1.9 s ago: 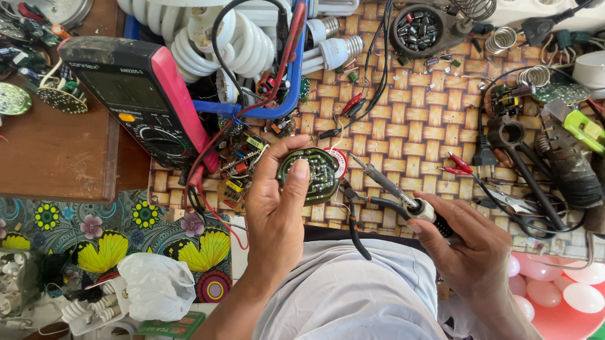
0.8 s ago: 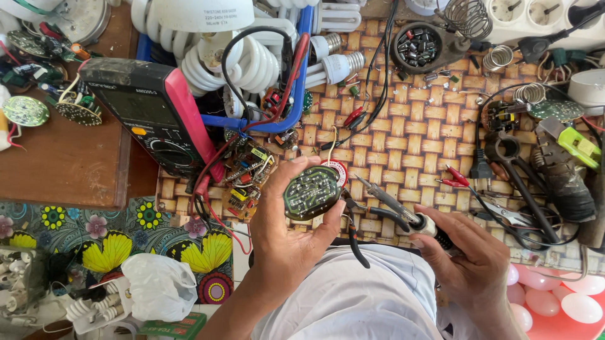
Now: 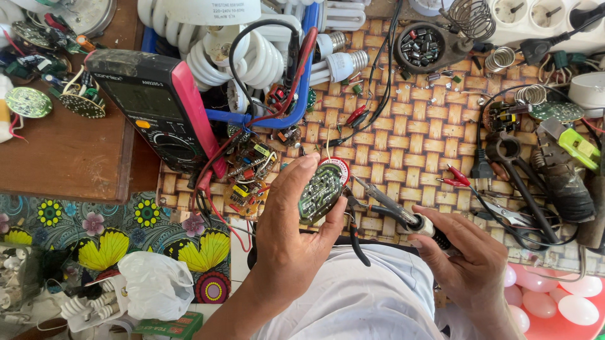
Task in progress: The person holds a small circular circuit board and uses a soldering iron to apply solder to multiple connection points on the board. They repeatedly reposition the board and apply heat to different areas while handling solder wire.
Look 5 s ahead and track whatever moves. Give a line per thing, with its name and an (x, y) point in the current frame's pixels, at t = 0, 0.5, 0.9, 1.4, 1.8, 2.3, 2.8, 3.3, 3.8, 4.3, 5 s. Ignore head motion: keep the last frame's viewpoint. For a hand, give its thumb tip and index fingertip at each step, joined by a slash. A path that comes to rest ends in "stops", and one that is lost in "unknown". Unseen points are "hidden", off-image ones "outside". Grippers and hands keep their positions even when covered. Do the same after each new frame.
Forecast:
round green circuit board: (320, 193) (322, 190) (322, 192) (325, 191) (320, 180) (309, 180) (307, 187) (298, 185) (300, 189) (302, 192) (306, 190)
soldering iron: (417, 223) (419, 224) (420, 225) (424, 226) (432, 224) (447, 228) (438, 230) (412, 236) stops
left hand: (340, 196)/(309, 163) (350, 206)/(311, 162) (352, 212)/(308, 164) (352, 217)/(314, 163) (334, 212)/(311, 148) (302, 180)/(309, 150) (305, 176)/(306, 158) (302, 174)/(298, 156) (307, 179)/(296, 158) (309, 181)/(298, 162) (310, 179)/(301, 161)
right hand: (413, 239)/(421, 211) (415, 240)/(423, 212) (416, 241)/(422, 215) (419, 241)/(426, 215) (428, 239)/(435, 214) (441, 240)/(449, 216) (434, 245)/(441, 217) (409, 252)/(419, 223) (404, 245)/(416, 221) (402, 242)/(413, 220) (403, 244)/(420, 223)

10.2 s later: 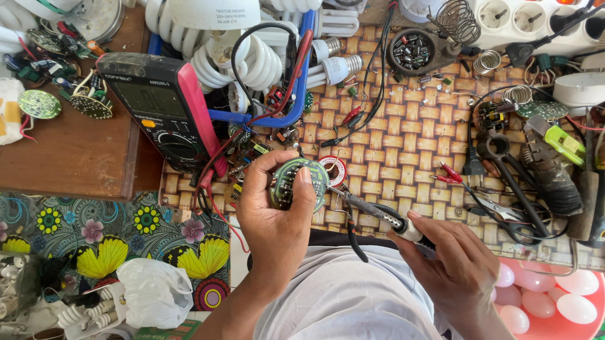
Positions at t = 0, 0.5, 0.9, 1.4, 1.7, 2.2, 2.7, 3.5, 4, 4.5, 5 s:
round green circuit board: (299, 185) (299, 185) (299, 187) (304, 182) (308, 180) (299, 185) (301, 190) (318, 180) (315, 179) (320, 177) (320, 178)
soldering iron: (404, 227) (404, 226) (412, 225) (420, 227) (430, 229) (435, 226) (432, 224) (434, 220) (433, 215) (419, 217) (414, 216)
left hand: (301, 173)/(293, 156) (302, 174)/(294, 157) (301, 175)/(293, 158) (302, 171)/(293, 157) (304, 166)/(303, 155) (297, 167)/(296, 160) (299, 173)/(296, 170) (319, 180)/(310, 173) (338, 200)/(305, 148) (329, 188)/(304, 153) (332, 183)/(308, 154)
right hand: (392, 232)/(417, 220) (392, 232)/(417, 220) (405, 238)/(419, 213) (421, 240)/(422, 213) (419, 241)/(429, 213) (424, 235)/(436, 210) (422, 234)/(433, 209) (425, 231)/(434, 205) (428, 230)/(436, 200) (418, 230)/(426, 203) (411, 228)/(420, 203)

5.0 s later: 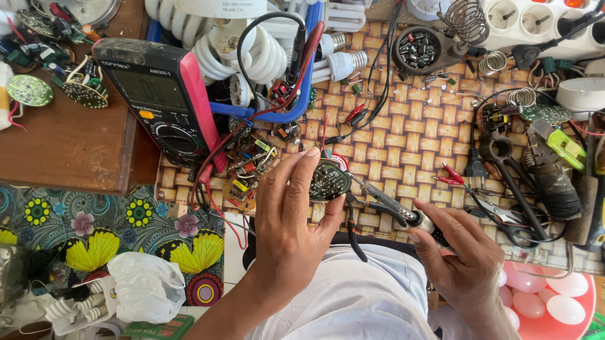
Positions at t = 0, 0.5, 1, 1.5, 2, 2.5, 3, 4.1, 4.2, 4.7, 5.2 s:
round green circuit board: (324, 179) (325, 179) (326, 178) (326, 178) (328, 178) (332, 181) (334, 182) (336, 184) (336, 184) stops
soldering iron: (416, 219) (415, 218) (416, 219) (418, 219) (418, 219) (422, 219) (425, 220) (428, 222) (427, 222) (423, 224) (421, 225)
left hand: (335, 185)/(313, 154) (333, 186)/(316, 154) (333, 183)/(317, 154) (336, 186)/(318, 153) (338, 186)/(317, 153) (347, 187)/(323, 155) (348, 189)/(325, 153) (346, 192)/(330, 157) (346, 193)/(330, 156) (346, 194)/(331, 158) (351, 196)/(332, 162)
right hand: (413, 231)/(422, 206) (408, 229)/(422, 206) (410, 228)/(425, 206) (410, 227)/(427, 207) (410, 226)/(427, 208) (411, 227)/(429, 208) (415, 227)/(434, 212) (417, 229)/(438, 213) (418, 229)/(437, 213) (419, 237)/(429, 211) (426, 238)/(424, 205)

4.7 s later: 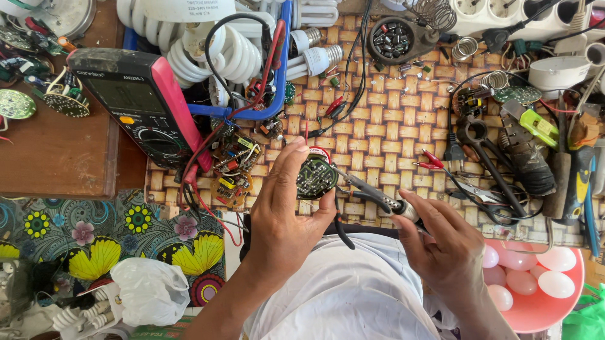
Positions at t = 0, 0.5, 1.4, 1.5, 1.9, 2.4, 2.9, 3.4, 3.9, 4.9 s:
left hand: (324, 184)/(304, 150) (328, 185)/(305, 154) (327, 187)/(306, 154) (327, 188)/(305, 153) (327, 186)/(304, 153) (325, 187)/(300, 153) (319, 185)/(303, 148) (317, 183)/(308, 149) (325, 185)/(314, 154) (324, 188)/(320, 155)
right hand: (397, 220)/(406, 195) (404, 221)/(401, 190) (410, 213)/(391, 205) (410, 213)/(390, 206) (408, 213)/(390, 207) (415, 212)/(395, 209) (407, 215)/(395, 203) (403, 217)/(393, 201) (408, 217)/(402, 200) (405, 213)/(402, 196)

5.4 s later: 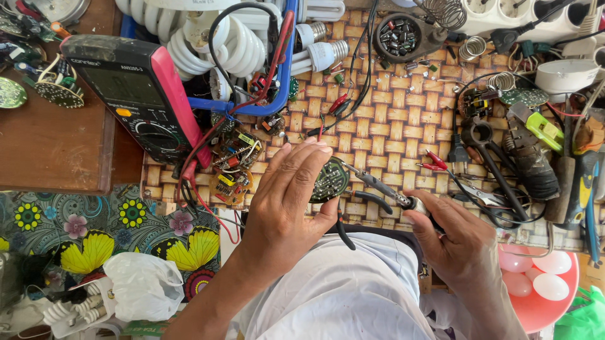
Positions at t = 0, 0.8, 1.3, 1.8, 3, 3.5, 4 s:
round green circuit board: (325, 179) (354, 188) (341, 186) (324, 172) (322, 177) (322, 178) (338, 179)
soldering iron: (411, 203) (408, 201) (411, 208) (422, 211) (417, 204) (419, 203) (409, 197)
left hand: (329, 188)/(326, 152) (365, 200)/(355, 166) (351, 203)/(332, 169) (331, 184)/(308, 148) (328, 185)/(316, 153) (322, 189)/(315, 151) (342, 197)/(332, 152)
right hand: (411, 213)/(409, 196) (383, 216)/(386, 201) (412, 221)/(398, 199) (417, 220)/(427, 197) (411, 215)/(419, 194) (412, 213)/(419, 192) (390, 212)/(396, 188)

